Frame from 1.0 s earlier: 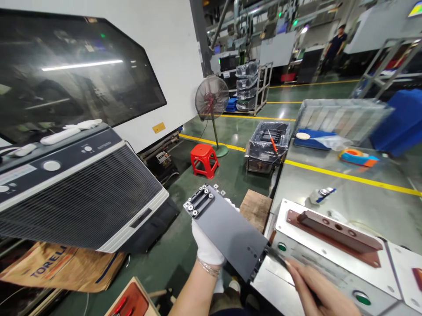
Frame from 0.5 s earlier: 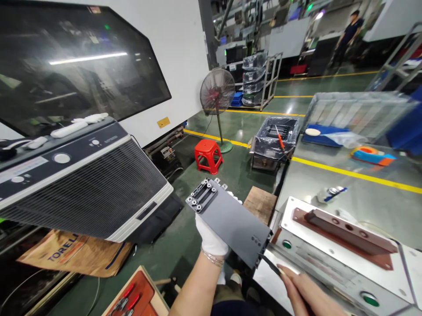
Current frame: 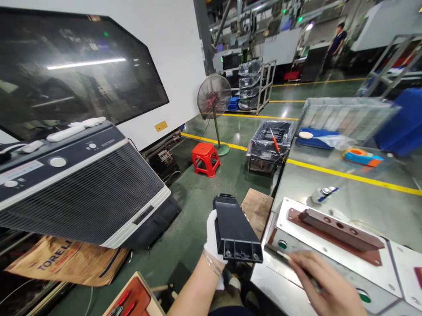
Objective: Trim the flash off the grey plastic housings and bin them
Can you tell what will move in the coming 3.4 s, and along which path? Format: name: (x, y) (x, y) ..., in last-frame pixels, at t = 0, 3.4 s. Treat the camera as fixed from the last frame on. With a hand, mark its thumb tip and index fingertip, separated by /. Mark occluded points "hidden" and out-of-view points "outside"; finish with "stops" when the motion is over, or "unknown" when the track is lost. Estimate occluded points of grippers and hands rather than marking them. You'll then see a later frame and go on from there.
grey plastic housing: (234, 228) (223, 143)
metal trimming knife: (282, 256) (220, 139)
left hand: (220, 209)/(235, 211) (220, 138)/(225, 137)
right hand: (297, 266)/(293, 263) (223, 138)/(221, 139)

